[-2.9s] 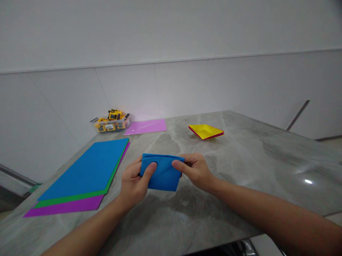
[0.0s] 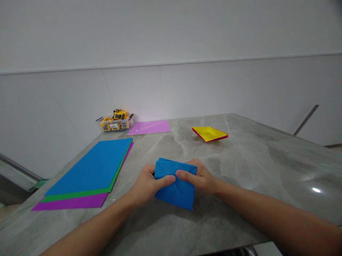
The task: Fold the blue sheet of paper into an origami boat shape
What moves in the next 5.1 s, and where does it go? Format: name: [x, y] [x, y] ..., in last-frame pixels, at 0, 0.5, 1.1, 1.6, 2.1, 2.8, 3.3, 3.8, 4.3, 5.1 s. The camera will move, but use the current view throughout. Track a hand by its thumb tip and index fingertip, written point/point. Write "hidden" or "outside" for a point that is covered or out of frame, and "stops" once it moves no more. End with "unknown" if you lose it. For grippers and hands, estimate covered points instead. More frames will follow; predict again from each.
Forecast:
folded blue paper: [176, 184] [176, 182] [176, 179] [174, 177] [176, 181] [176, 175] [176, 173] [178, 169] [180, 166] [176, 157]
left hand: [175, 178]/[170, 180] [176, 178]/[171, 178] [175, 174]/[168, 167] [174, 172]/[173, 172] [177, 183]/[180, 173] [177, 177]/[175, 174] [177, 174]/[176, 171] [175, 171]/[175, 171] [174, 177]/[177, 175] [167, 166]/[161, 163]
right hand: [178, 175]/[194, 182] [177, 173]/[194, 180] [177, 171]/[192, 178] [176, 169]/[180, 172] [176, 172]/[177, 173] [174, 168]/[187, 173] [174, 167]/[187, 173] [176, 163]/[188, 170] [180, 159]/[183, 160] [179, 153]/[178, 145]

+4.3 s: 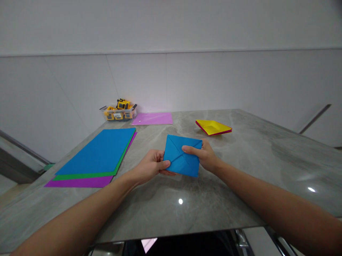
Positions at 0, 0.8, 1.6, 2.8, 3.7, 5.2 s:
folded blue paper: [183, 155] [179, 147] [178, 157] [176, 160] stops
left hand: [177, 164]/[179, 163] [170, 154]/[164, 151] [169, 153]/[169, 154] [173, 155]/[170, 155] [177, 163]/[175, 154] [179, 163]/[176, 156]
right hand: [183, 149]/[185, 150] [183, 143]/[181, 136] [182, 149]/[187, 156] unknown

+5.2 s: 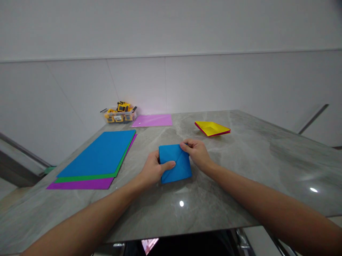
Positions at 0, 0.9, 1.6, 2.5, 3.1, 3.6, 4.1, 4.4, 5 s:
folded blue paper: [175, 164] [172, 163] [170, 167] [163, 171] [161, 173] [171, 159] [171, 161] [175, 160] [174, 166]
left hand: [178, 164]/[175, 157] [173, 162]/[171, 158] [171, 164]/[166, 166] [166, 168]/[162, 168] [164, 170]/[163, 169] [173, 160]/[171, 156] [174, 163]/[173, 159] [177, 162]/[176, 157] [177, 168]/[174, 171]
right hand: [179, 144]/[183, 151] [172, 157]/[178, 154] [175, 159]/[181, 164] [173, 166]/[188, 174] [179, 170]/[186, 180] [175, 154]/[174, 156] [175, 157]/[174, 157] [178, 156]/[179, 158] [179, 156]/[180, 165]

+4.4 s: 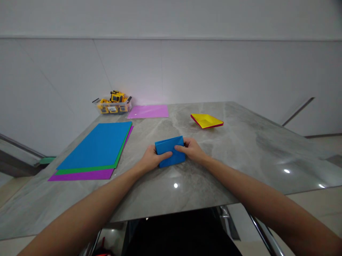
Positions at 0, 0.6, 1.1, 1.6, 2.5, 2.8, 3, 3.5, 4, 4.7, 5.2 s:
folded blue paper: [170, 152] [170, 158] [167, 157] [169, 159] [175, 165] [173, 173] [170, 170] [168, 150] [166, 151] [162, 146] [164, 148]
left hand: [173, 154]/[171, 149] [172, 159]/[170, 161] [163, 148]/[163, 160] [166, 150]/[166, 156] [170, 155]/[164, 163] [167, 156]/[163, 164] [167, 152]/[161, 161] [160, 141]/[157, 151] [167, 148]/[164, 153] [164, 144]/[162, 146] [169, 148]/[166, 144]
right hand: [173, 149]/[175, 150] [175, 149]/[176, 156] [171, 148]/[169, 153] [173, 151]/[172, 156] [173, 149]/[176, 156] [168, 160]/[176, 163] [170, 155]/[176, 161] [167, 155]/[163, 147] [167, 155]/[165, 149] [166, 151]/[169, 156] [167, 152]/[170, 154]

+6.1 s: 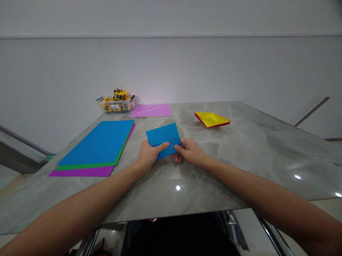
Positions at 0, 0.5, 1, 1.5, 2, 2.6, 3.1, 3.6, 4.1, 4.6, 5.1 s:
left hand: [169, 143]/[165, 140] [171, 144]/[168, 138] [170, 143]/[166, 139] [170, 142]/[167, 139] [169, 142]/[167, 139] [169, 141]/[167, 138] [171, 143]/[168, 139] [171, 145]/[168, 141] [170, 142]/[167, 141] [169, 139]/[165, 140] [166, 137]/[164, 138]
right hand: [170, 147]/[173, 150] [173, 147]/[176, 151] [172, 147]/[175, 152] [172, 148]/[175, 153] [171, 148]/[175, 153] [171, 146]/[177, 154] [169, 148]/[178, 158] [168, 150]/[176, 162] stops

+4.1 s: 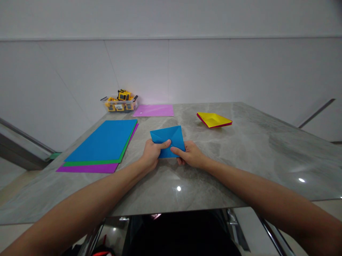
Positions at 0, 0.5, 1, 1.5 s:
left hand: [173, 141]/[170, 140] [172, 139]/[168, 139] [169, 136]/[166, 137] [165, 132]/[164, 135]

